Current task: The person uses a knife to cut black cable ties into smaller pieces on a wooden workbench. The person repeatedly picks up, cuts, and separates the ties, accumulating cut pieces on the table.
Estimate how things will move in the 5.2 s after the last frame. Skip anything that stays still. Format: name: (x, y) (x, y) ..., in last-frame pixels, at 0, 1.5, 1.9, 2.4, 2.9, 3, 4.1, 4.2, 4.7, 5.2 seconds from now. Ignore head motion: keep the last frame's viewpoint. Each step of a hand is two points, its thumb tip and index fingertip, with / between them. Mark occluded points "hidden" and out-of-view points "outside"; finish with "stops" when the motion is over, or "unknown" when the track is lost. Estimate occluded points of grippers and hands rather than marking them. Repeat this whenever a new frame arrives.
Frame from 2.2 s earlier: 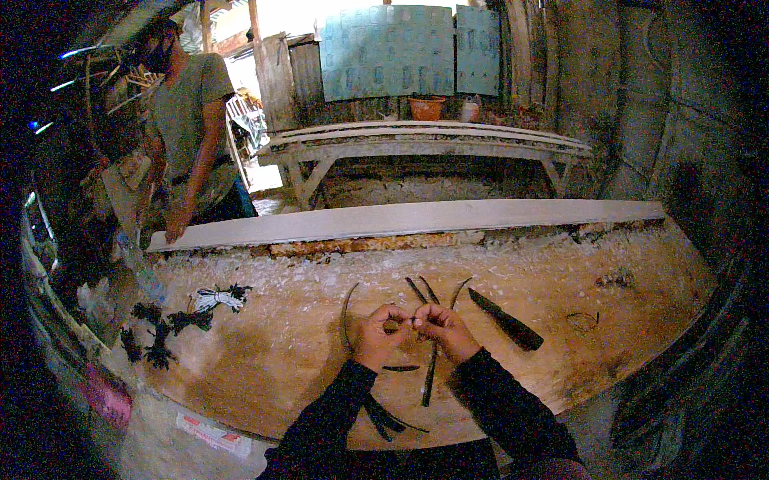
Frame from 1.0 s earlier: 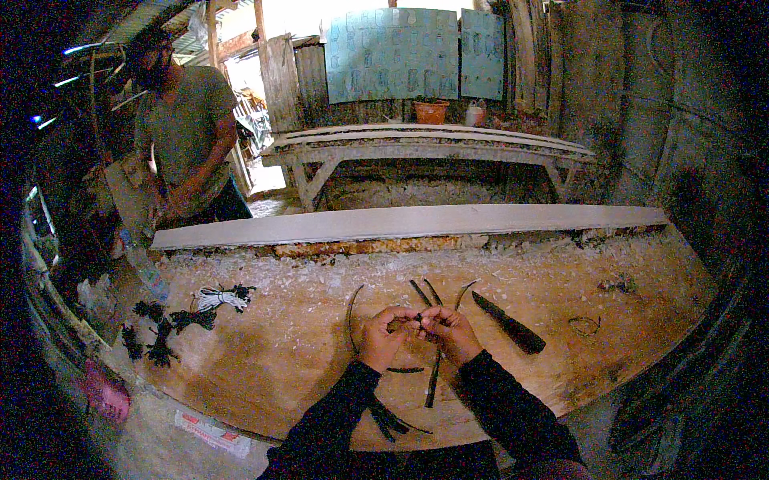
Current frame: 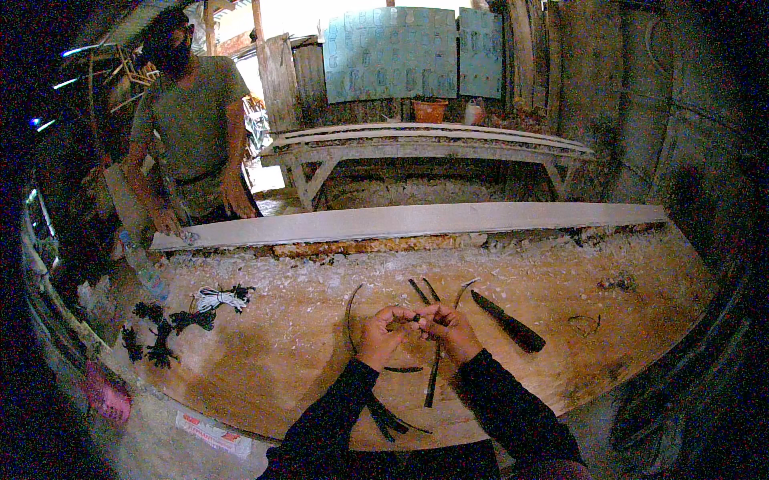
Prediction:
black cable piece with thin inner strands: (416, 318) (415, 338) (417, 344) (415, 329) (417, 329) (417, 329) (413, 326) (415, 326) (412, 330) (410, 328)
left hand: (413, 326)/(411, 316) (413, 337)/(414, 335) (412, 346)/(414, 345) (412, 327)/(413, 325) (409, 333)/(412, 327) (407, 333)/(412, 327) (412, 329)/(413, 322) (412, 329)/(413, 322) (408, 323)/(405, 322) (406, 323)/(400, 321)
right hand: (422, 321)/(421, 316) (422, 336)/(424, 333) (426, 341)/(427, 341) (419, 325)/(417, 328) (426, 331)/(421, 332) (426, 332)/(420, 332) (419, 328)/(427, 322) (417, 329)/(426, 323) (417, 328)/(423, 324) (417, 337)/(421, 332)

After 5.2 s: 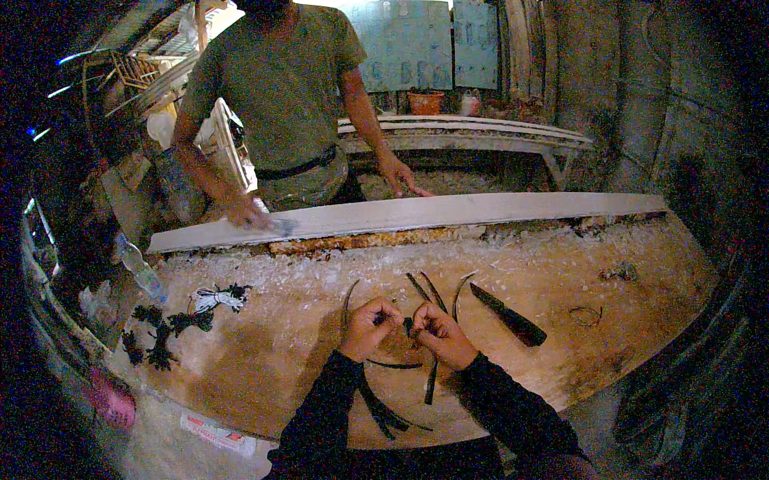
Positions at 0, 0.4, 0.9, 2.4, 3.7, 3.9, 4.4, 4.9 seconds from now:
black cable piece with thin inner strands: (407, 324) (413, 322) (409, 320) (404, 324) (412, 313) (418, 312) (421, 311) (419, 306)
left hand: (403, 318)/(398, 317) (412, 326)/(411, 321) (407, 324)/(407, 320) (392, 325)/(398, 319) (411, 335)/(409, 321) (415, 336)/(415, 317) (413, 325)/(402, 311) (406, 317)/(398, 309)
right hand: (415, 332)/(419, 327) (417, 325)/(422, 321) (415, 324)/(416, 323) (412, 338)/(412, 335) (414, 320)/(421, 314) (416, 318)/(421, 313) (425, 316)/(426, 302) (440, 305)/(436, 294)

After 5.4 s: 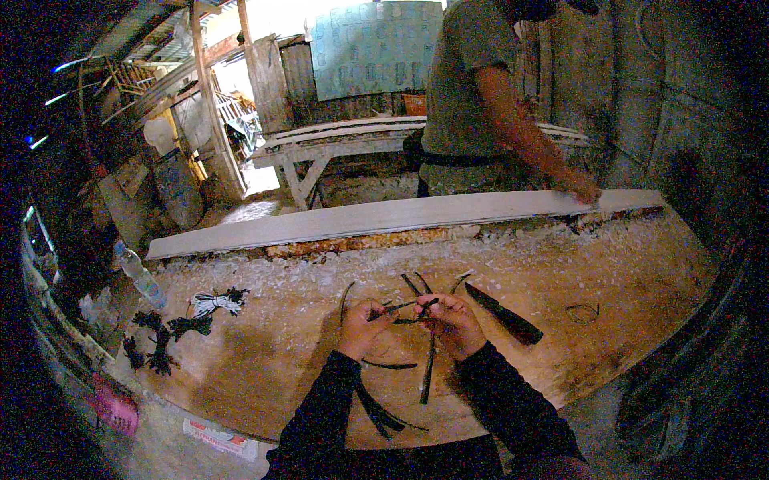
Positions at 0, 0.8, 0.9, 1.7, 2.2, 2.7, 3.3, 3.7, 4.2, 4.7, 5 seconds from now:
black cable piece with thin inner strands: (411, 308) (422, 327) (416, 321) (378, 323) (401, 311) (414, 317) (378, 328) (384, 324) (408, 318) (415, 310) (384, 316)
left hand: (396, 317)/(385, 317) (417, 349)/(406, 348) (409, 338)/(400, 338) (370, 305)/(371, 303) (392, 316)/(388, 315) (409, 334)/(401, 332) (367, 306)/(366, 302) (376, 310)/(378, 305) (402, 325)/(400, 320) (403, 320)/(397, 318) (373, 304)/(369, 302)
right hand: (434, 307)/(424, 301) (432, 315)/(426, 297) (433, 313)/(427, 297) (400, 346)/(389, 343) (414, 323)/(419, 318) (431, 305)/(429, 299) (392, 349)/(385, 346) (398, 348)/(393, 343) (423, 310)/(426, 308) (436, 301)/(435, 295) (402, 338)/(398, 332)

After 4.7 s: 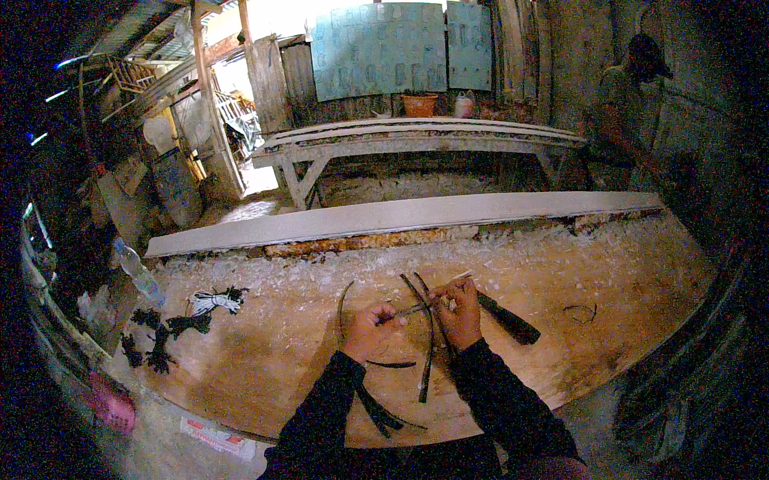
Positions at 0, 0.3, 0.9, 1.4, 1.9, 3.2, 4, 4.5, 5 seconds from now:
black cable piece with thin inner strands: (415, 310) (384, 315) (390, 322) (405, 312) (429, 327) (386, 316) (425, 320) (417, 312) (399, 308)
left hand: (403, 319)/(396, 318) (373, 303)/(368, 302) (377, 308)/(377, 305) (400, 321)/(395, 317) (423, 345)/(421, 340) (376, 304)/(376, 299) (424, 337)/(419, 332) (413, 323)/(403, 321) (383, 306)/(378, 303)
right hand: (436, 301)/(435, 294) (401, 337)/(398, 331) (401, 342)/(400, 337) (415, 317)/(419, 316) (435, 308)/(436, 303) (401, 343)/(399, 337) (432, 305)/(437, 302) (435, 309)/(434, 303) (416, 320)/(420, 316)

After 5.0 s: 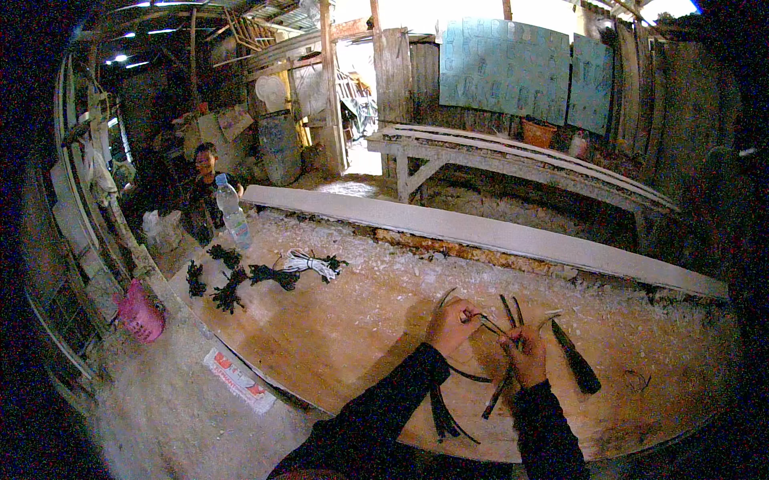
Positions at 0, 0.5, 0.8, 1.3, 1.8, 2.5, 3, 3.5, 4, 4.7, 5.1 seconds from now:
black cable piece with thin inner strands: (493, 325) (480, 333) (481, 337) (478, 337) (487, 342) (517, 351) (512, 337) (468, 328) (486, 334) (512, 349) (505, 334)
long curved black strip: (443, 298) (443, 298) (443, 298) (443, 298) (443, 298) (443, 298) (443, 298) (427, 311) (413, 334) (420, 341) (411, 339)
left hand: (478, 319)/(475, 314) (475, 319)/(473, 316) (478, 321)/(481, 317) (477, 323)/(484, 320) (481, 328)/(488, 324) (508, 372)/(504, 370) (504, 351)/(498, 350) (462, 313)/(461, 311) (479, 326)/(477, 323) (503, 368)/(502, 372) (492, 341)/(488, 346)
right hand: (503, 341)/(508, 338) (488, 356)/(487, 357) (488, 363)/(482, 358) (487, 365)/(477, 356) (489, 365)/(487, 363) (522, 333)/(527, 333) (524, 330)/(525, 328) (481, 353)/(475, 351) (491, 354)/(495, 354) (514, 333)/(515, 330) (519, 331)/(520, 329)

